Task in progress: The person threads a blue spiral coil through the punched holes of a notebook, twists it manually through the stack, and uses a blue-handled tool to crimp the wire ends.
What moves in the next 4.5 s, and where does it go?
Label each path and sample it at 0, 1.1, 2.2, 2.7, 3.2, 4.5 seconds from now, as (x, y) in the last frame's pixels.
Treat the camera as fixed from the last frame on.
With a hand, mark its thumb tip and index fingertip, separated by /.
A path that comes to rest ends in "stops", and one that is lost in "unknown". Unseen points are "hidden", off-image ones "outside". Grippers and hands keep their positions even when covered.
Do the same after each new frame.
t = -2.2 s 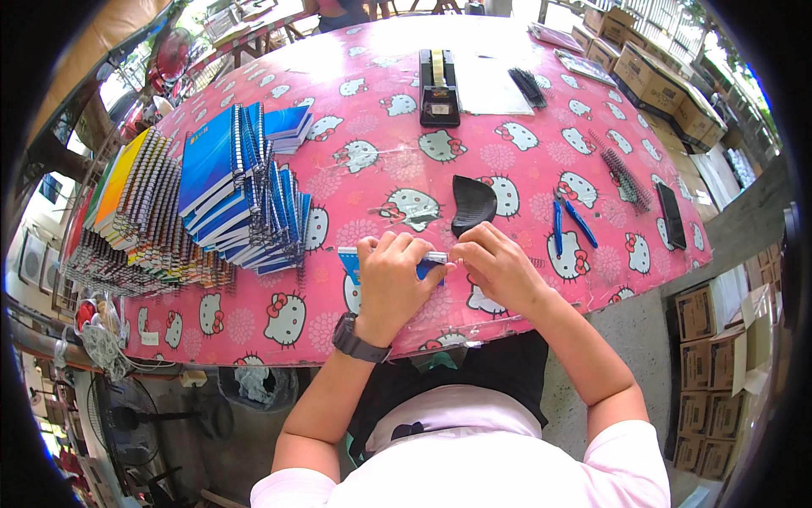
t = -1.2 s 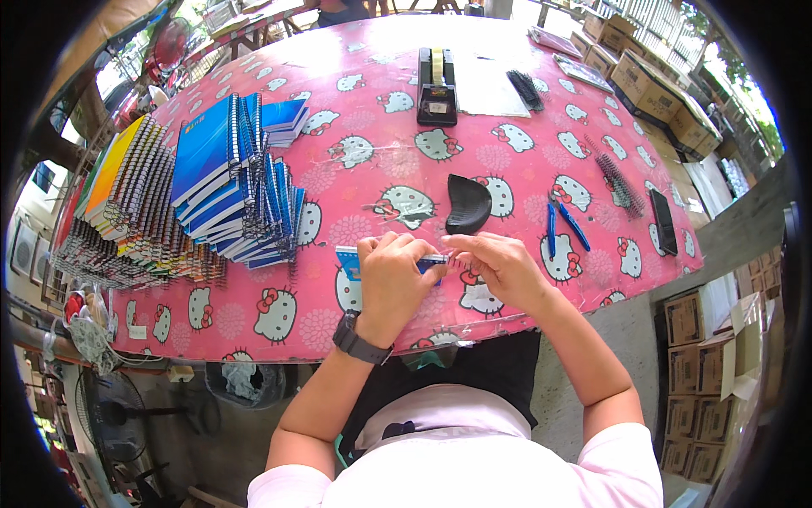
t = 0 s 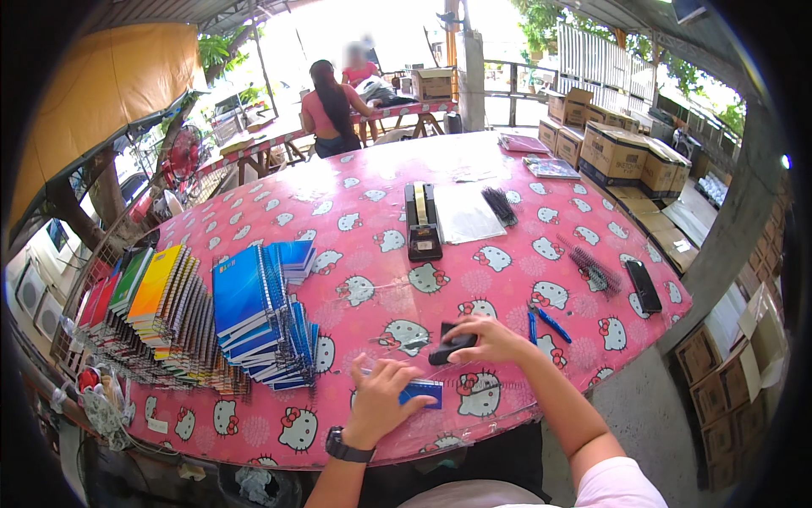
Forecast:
blue notebook: (406, 392) (402, 386) (413, 395) (427, 381) (423, 375) (242, 284)
black curved rubber pad: (453, 344) (435, 360) (404, 361) (485, 317) stops
black spiral coil: (476, 384) (446, 376) (413, 385) (429, 365) (416, 345) (266, 277)
left hand: (434, 392)/(420, 379) (388, 378)/(369, 366) (393, 389)/(382, 374) (389, 361)/(393, 358) (411, 352)/(403, 342) (223, 307)/(189, 304)
right hand: (453, 365)/(449, 342) (442, 355)/(433, 354) (406, 360)/(407, 358) (471, 324)/(478, 297) (418, 357)/(418, 335) (447, 302)/(447, 293)

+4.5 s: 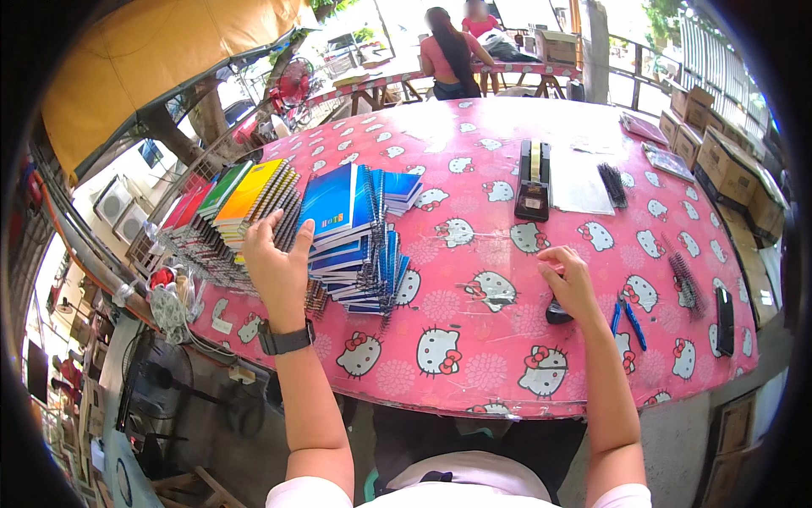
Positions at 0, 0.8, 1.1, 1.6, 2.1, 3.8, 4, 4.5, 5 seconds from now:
stack of unbound blue notebooks: (401, 190) (401, 190) (401, 190) (383, 193) (406, 189) (433, 188) (403, 190) (413, 185) (414, 184)
left hand: (314, 222)/(279, 215) (449, 266)/(431, 212) (504, 218)/(479, 197) (392, 183)/(356, 205) (413, 180)/(401, 193) (435, 182)/(411, 196) (408, 183)/(398, 187) (411, 182)/(401, 188) (415, 180)/(405, 185)
right hand: (541, 268)/(542, 259) (514, 279)/(513, 274) (519, 279)/(519, 274) (513, 287)/(510, 282) (519, 289)/(516, 284) (529, 288)/(527, 282) (513, 289)/(510, 283) (511, 290)/(509, 273) (514, 287)/(510, 276)

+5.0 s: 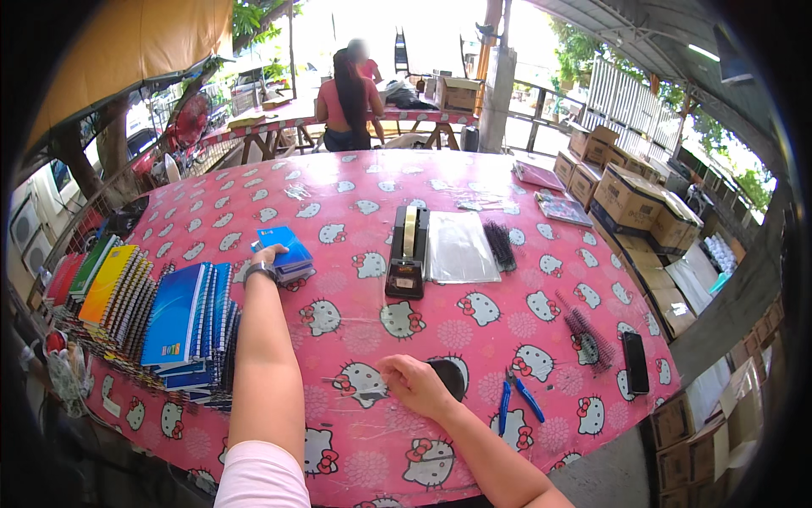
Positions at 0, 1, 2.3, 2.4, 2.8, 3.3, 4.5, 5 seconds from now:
blue notebook: hidden hidden hidden hidden hidden hidden (374, 402) (377, 420)
stack of unbound blue notebooks: (285, 253) (402, 302) (408, 300) (411, 300) (411, 302) (409, 299) (397, 306) (397, 306)
left hand: (286, 249)/(277, 252) (370, 311)/(348, 276) (397, 314)/(370, 263) (401, 315)/(375, 265) (397, 312)/(390, 266) (398, 308)/(357, 263) (356, 399)/(349, 381) (362, 422)/(379, 408)
right hand: (388, 376)/(383, 365) (418, 318)/(441, 284) (414, 326)/(451, 281) (413, 326)/(449, 279) (427, 320)/(442, 277) (418, 312)/(430, 286) (401, 384)/(410, 375) (460, 364)/(460, 360)

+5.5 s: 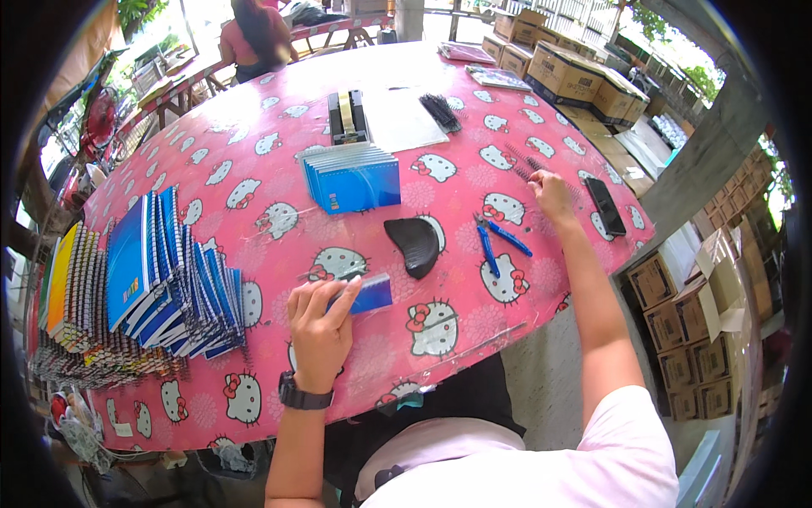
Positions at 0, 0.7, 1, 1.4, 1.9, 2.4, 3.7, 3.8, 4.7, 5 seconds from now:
blue notebook: (351, 301) (356, 293) (352, 292) (347, 293) (340, 298) (354, 292) (394, 290) (397, 290) (405, 294) (403, 294)
black curved rubber pad: (414, 244) (414, 244) (414, 244) (414, 244) (414, 244) (402, 256) (378, 262) (358, 263) (347, 268) (343, 263)
black spiral coil: (528, 170) (430, 265) (418, 267) (419, 278) (420, 288) (440, 292) (425, 291) (418, 290) (384, 282) (387, 280)
left hand: (343, 304)/(356, 283) (364, 295)/(365, 281) (360, 293)/(365, 281) (364, 296)/(366, 284) (393, 305)/(387, 287) (396, 294)/(385, 285) (355, 292)/(318, 254) (358, 294)/(326, 266) (338, 274)/(334, 260) (332, 272)/(339, 256)
right hand: (526, 185)/(530, 179) (417, 280)/(406, 266) (408, 283)/(396, 272) (405, 288)/(397, 277) (407, 269)/(394, 245) (415, 289)/(392, 236) (432, 244)/(385, 258) (423, 246)/(381, 261) (387, 255)/(375, 258) (376, 260)/(373, 258)

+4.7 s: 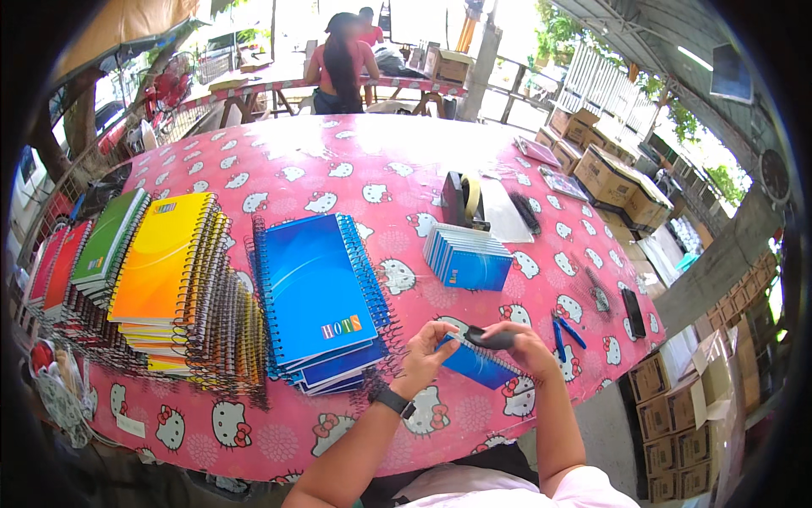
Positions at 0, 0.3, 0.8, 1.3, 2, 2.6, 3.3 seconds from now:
blue notebook: (477, 363) (473, 363) (475, 365) (466, 364) (466, 365) (525, 277) (325, 263)
black curved rubber pad: (490, 339) (485, 334) (486, 339) (466, 333) stops
black spiral coil: (483, 352) (482, 350) (485, 355) (474, 344) (472, 353) (383, 322) (269, 275)
left hand: (458, 340)/(455, 327) (449, 336)/(457, 324) (451, 337)/(458, 324) (454, 341)/(458, 332) (459, 342)/(458, 337) (429, 312)/(431, 304) (439, 317)/(439, 312)
right hand: (514, 334)/(487, 332) (504, 336)/(481, 331) (501, 334)/(479, 332) (469, 349)/(474, 327) (459, 342)/(470, 336) (536, 247)/(535, 207) (478, 253)/(482, 237)

